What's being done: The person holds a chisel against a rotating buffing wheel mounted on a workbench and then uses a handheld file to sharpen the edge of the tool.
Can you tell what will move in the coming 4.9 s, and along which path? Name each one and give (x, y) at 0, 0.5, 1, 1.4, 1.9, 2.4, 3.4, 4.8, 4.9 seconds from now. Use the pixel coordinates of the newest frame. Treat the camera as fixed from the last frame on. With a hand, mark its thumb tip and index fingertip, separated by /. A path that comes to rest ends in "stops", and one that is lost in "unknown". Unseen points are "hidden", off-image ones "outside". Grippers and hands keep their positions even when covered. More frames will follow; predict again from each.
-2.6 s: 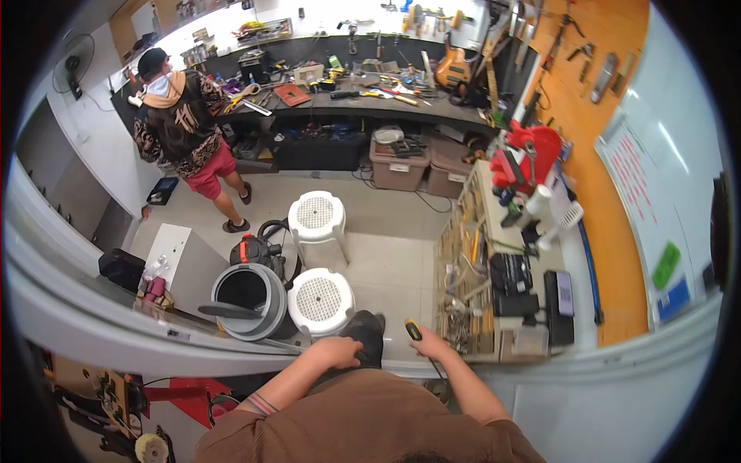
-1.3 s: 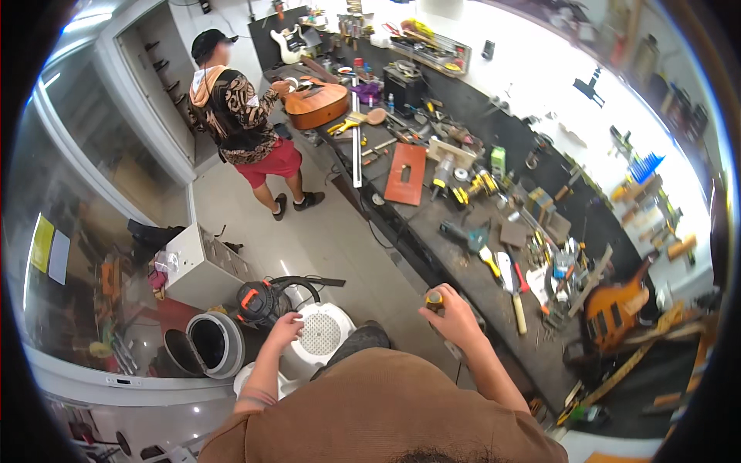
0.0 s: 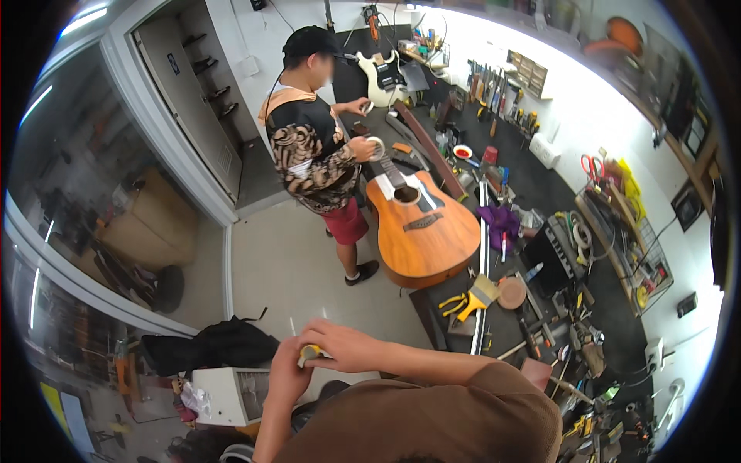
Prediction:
yellow and black screwdriver: (311, 352) (325, 255) (337, 226) (368, 223) (392, 227) (400, 230) (391, 228) stops
left hand: (312, 359)/(310, 340) (313, 274)/(317, 267) (327, 235)/(347, 222) (354, 209)/(362, 208) (373, 201)/(383, 202) (379, 207)/(393, 205) (365, 208)/(377, 203) (364, 210)/(375, 202) (360, 207)/(371, 199)
right hand: (310, 363)/(303, 343) (313, 263)/(322, 250) (330, 232)/(343, 225) (383, 248)/(388, 246) (435, 278)/(436, 280) (446, 285)/(445, 289) (445, 275)/(450, 274) (455, 259)/(451, 262) (451, 256)/(449, 259)

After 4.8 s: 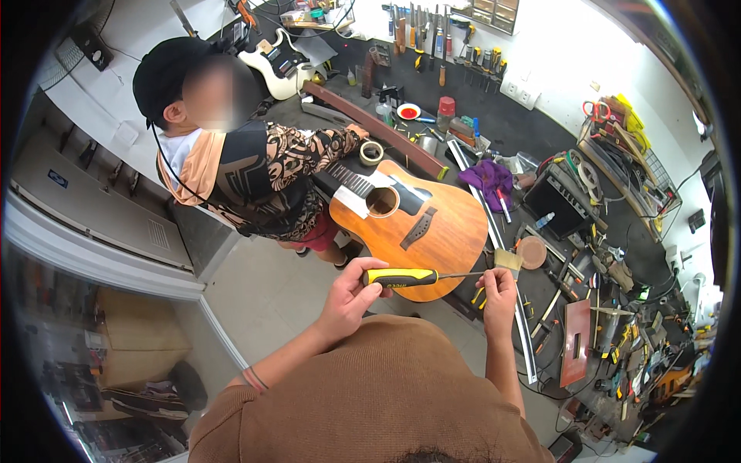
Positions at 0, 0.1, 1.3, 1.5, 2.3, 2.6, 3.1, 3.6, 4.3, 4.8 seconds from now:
yellow and black screwdriver: (410, 277) (405, 275) (278, 268) (272, 264) (349, 270) (397, 288) (446, 320) (457, 309) (432, 212) (441, 223)
left hand: (378, 286)/(384, 267) (370, 284)/(377, 265) (260, 281)/(271, 270) (259, 275)/(271, 269) (350, 279)/(353, 262) (388, 284)/(390, 271) (439, 314)/(444, 305) (447, 305)/(451, 295) (410, 192)/(410, 188) (351, 127)/(349, 120)
right hand: (490, 271)/(486, 275) (485, 270)/(483, 273) (348, 240)/(353, 244) (364, 213)/(366, 227) (352, 288)/(360, 257) (390, 306)/(407, 288) (434, 324)/(448, 314) (447, 312)/(463, 303) (418, 217)/(442, 206) (431, 222)/(446, 218)

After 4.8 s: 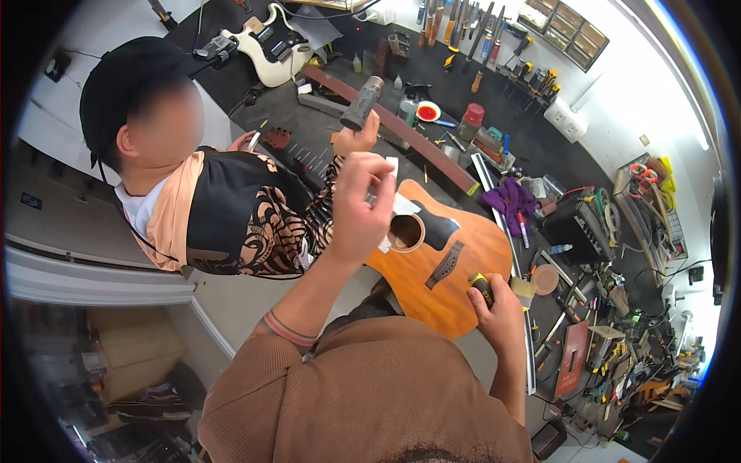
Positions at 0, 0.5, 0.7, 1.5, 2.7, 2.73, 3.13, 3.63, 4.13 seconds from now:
yellow and black screwdriver: (482, 291) (483, 304) (487, 313) (501, 348) outside outside outside outside outside
black-headed mallet: (361, 104) (364, 124) (361, 125) (490, 286) (565, 445) (558, 455) outside outside outside
left hand: (392, 178)/(392, 171) (375, 141)/(354, 120) (369, 137)/(353, 126) (477, 301)/(492, 286) (561, 442)/(566, 440) (563, 446)/(568, 443) outside outside outside
right hand: (472, 291)/(486, 282) (474, 306)/(486, 299) unknown

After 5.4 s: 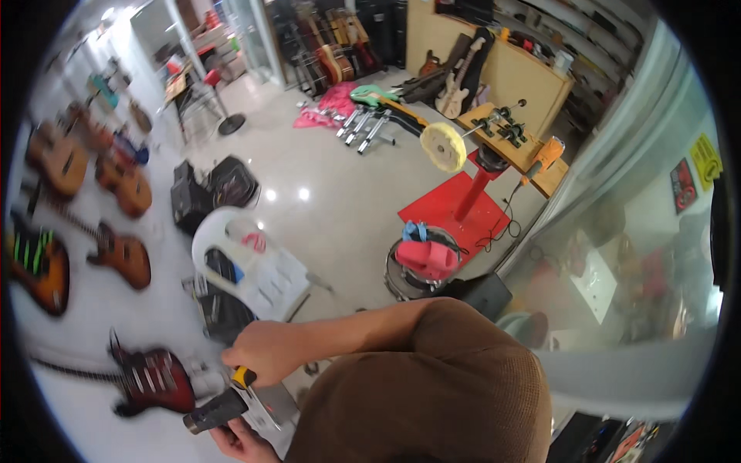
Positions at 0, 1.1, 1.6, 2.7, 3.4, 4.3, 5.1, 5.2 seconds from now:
yellow and black screwdriver: (244, 376) (399, 54) (486, 46) (556, 141) stops
black-headed mallet: (217, 413) (374, 49) (426, 53) (574, 124) (571, 128) (568, 139) (567, 137) hidden
left hand: (230, 420)/(226, 416) (372, 52)/(375, 52) (424, 52)/(421, 54) (569, 119)/(569, 123) (575, 127)/(575, 133) (576, 138)/(574, 142) stops
right hand: (256, 383)/(249, 367) (391, 54)/(406, 53) (478, 42)/(487, 47) (561, 138)/(558, 143) stops

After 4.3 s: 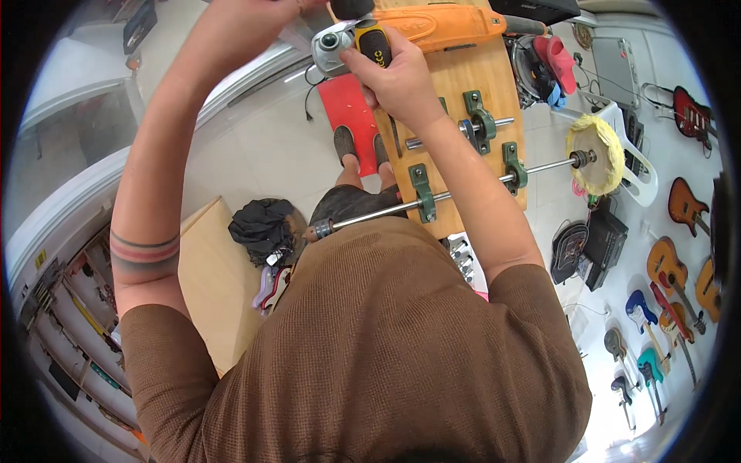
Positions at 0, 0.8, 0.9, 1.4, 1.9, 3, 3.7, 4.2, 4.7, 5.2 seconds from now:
yellow and black screwdriver: (375, 51) (375, 53) (376, 54) (375, 54) (376, 58) (369, 51) (365, 53) (365, 53) (369, 84) (368, 47)
left hand: outside outside/(330, 3) outside outside outside outside outside outside outside outside
right hand: (343, 56)/(353, 55) (342, 58)/(352, 54) (343, 58)/(352, 53) (343, 59)/(351, 54) (342, 64)/(350, 61) (337, 55)/(346, 55) (334, 60)/(343, 60) (336, 63)/(346, 62) (335, 92)/(346, 83) (338, 54)/(342, 50)

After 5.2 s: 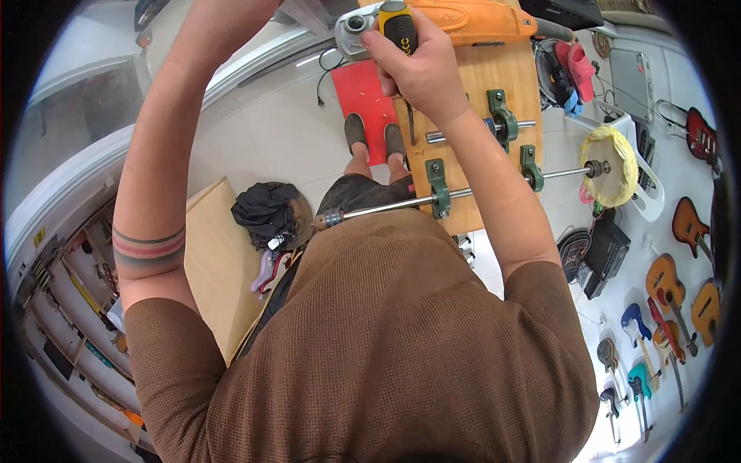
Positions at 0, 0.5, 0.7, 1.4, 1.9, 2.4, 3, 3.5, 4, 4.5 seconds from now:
yellow and black screwdriver: (399, 35) (395, 33) (396, 36) (396, 43) (392, 45) (392, 20) (396, 40) (392, 44) (386, 44) (384, 41)
right hand: (367, 38)/(372, 35) (363, 38)/(372, 37) (362, 41)/(372, 43) (362, 47)/(374, 49) (360, 52)/(371, 54) (358, 20)/(368, 21) (361, 43)/(370, 38) (359, 51)/(370, 48) (355, 52)/(368, 48) (348, 47)/(362, 44)

